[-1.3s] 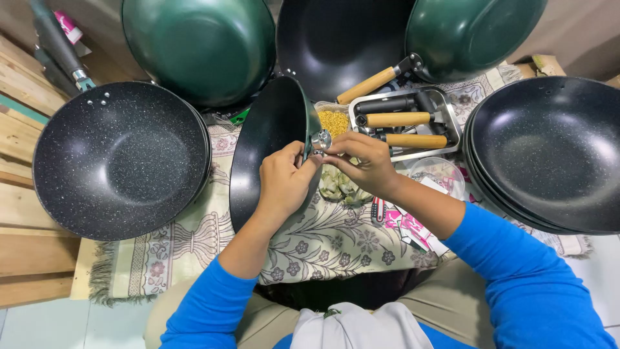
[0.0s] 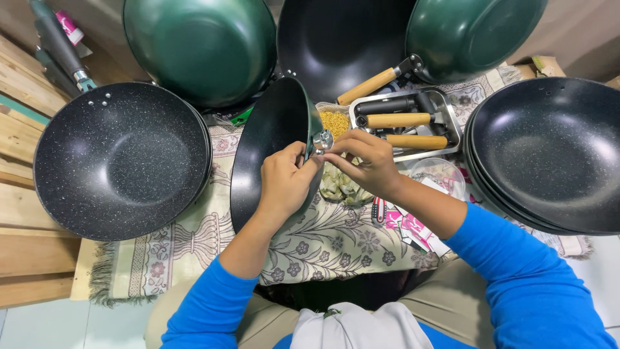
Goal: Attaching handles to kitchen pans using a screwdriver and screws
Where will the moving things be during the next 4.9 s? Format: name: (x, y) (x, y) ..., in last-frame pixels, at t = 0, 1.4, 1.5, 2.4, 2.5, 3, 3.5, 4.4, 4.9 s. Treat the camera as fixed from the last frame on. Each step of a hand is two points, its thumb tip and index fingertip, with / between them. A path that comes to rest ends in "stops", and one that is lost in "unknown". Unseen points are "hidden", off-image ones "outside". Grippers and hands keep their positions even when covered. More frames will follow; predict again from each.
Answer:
metal handle bracket: (322, 142) (326, 142) (327, 143) (329, 137) (330, 138) (330, 138) (330, 138) (331, 139) (337, 143)
left hand: (317, 158)/(312, 163) (323, 158)/(315, 165) (321, 160)/(317, 163) (319, 168)/(319, 153) (320, 167)/(320, 153) (320, 168)/(318, 152) (318, 167)/(318, 154) (319, 167)/(318, 155) (323, 171)/(323, 158)
right hand: (325, 153)/(328, 151) (327, 152)/(326, 151) (327, 154)/(328, 152) (329, 153)/(331, 150) (330, 152)/(334, 152) (330, 152)/(331, 149) (331, 153)/(329, 151) (331, 153)/(330, 151) (333, 156)/(338, 157)

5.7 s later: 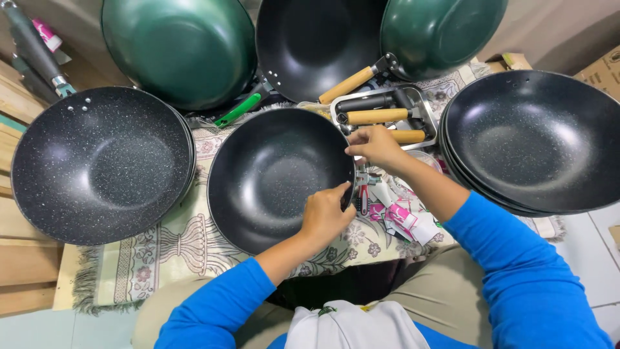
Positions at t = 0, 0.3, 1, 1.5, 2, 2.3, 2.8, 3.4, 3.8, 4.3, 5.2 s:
left hand: (348, 205)/(349, 185) (352, 209)/(348, 189) (405, 171)/(404, 170) (403, 172)/(401, 172) (404, 173)/(403, 172) (404, 176)/(405, 173) (344, 159)/(350, 157) (331, 162)/(334, 162) (335, 161)/(338, 161) (339, 173)/(339, 175) (343, 181)/(342, 180)
right hand: (344, 152)/(345, 143) (345, 157)/(343, 149) (406, 167)/(408, 166) (410, 167)/(411, 171) (414, 163)/(414, 167) (409, 162)/(410, 163) (350, 157)/(352, 151) (330, 166)/(330, 159) (335, 166)/(338, 161) (350, 166)/(355, 167) (346, 171)/(352, 176)

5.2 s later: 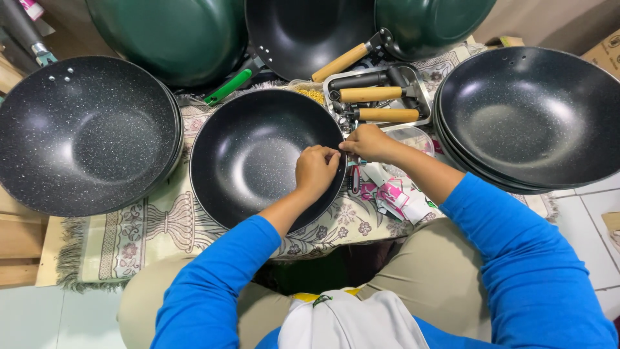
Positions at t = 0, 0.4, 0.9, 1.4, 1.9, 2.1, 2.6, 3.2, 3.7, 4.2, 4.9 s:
left hand: (335, 156)/(335, 155) (333, 161)/(337, 155) (353, 142)/(351, 142) (395, 147)/(395, 141) (393, 155)/(393, 146) (392, 157)/(395, 142) (389, 154)/(393, 143) (387, 157)/(394, 142) (387, 157)/(391, 148) (390, 155)/(394, 146) (342, 138)/(346, 136)
right hand: (339, 147)/(345, 153) (340, 147)/(345, 153) (389, 138)/(385, 133) (401, 143)/(406, 144) (401, 142)/(404, 148) (401, 142)/(404, 147) (402, 138)/(405, 146) (401, 138)/(404, 146) (401, 139)/(404, 146) (399, 139)/(405, 147) (356, 136)/(359, 131)

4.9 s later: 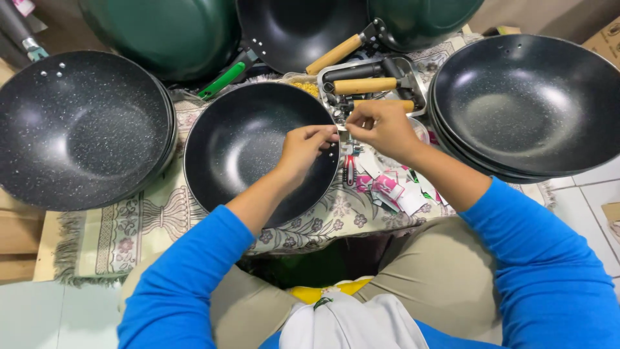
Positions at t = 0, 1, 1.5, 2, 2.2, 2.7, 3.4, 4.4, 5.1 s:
black wok with green exterior: (262, 155) (262, 155) (262, 155) (259, 154) (254, 148) (257, 140) stops
metal handle bracket: (350, 148) (350, 148) (350, 148) (348, 144) (341, 127) (337, 109) stops
left hand: (331, 130)/(336, 128) (323, 128)/(327, 131) (340, 167)/(329, 142) (335, 175)/(328, 140) (326, 159)/(320, 124) (323, 146)/(316, 109) (323, 152)/(318, 110) stops
right hand: (345, 127)/(348, 122) (324, 130)/(321, 122) (336, 128)/(337, 121) (334, 131)/(334, 126) (339, 113)/(340, 108) (327, 117)/(325, 105) stops

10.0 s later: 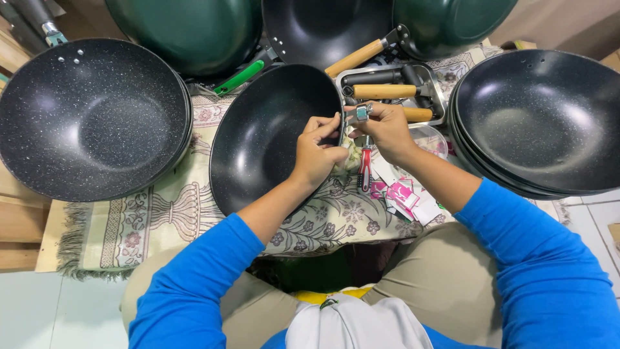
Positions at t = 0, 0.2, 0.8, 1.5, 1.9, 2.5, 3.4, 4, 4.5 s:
metal handle bracket: (360, 113) (359, 110) (356, 106) (356, 106) (358, 107) (357, 107) (360, 110) (357, 106) (353, 103)
right hand: (346, 120)/(347, 112) (346, 113)/(348, 110) (348, 114)/(348, 115) (347, 114)/(345, 109) (347, 114)/(348, 110) (345, 115)/(347, 107) (349, 114)/(348, 104) (356, 104)/(347, 114) (356, 116)/(348, 114)

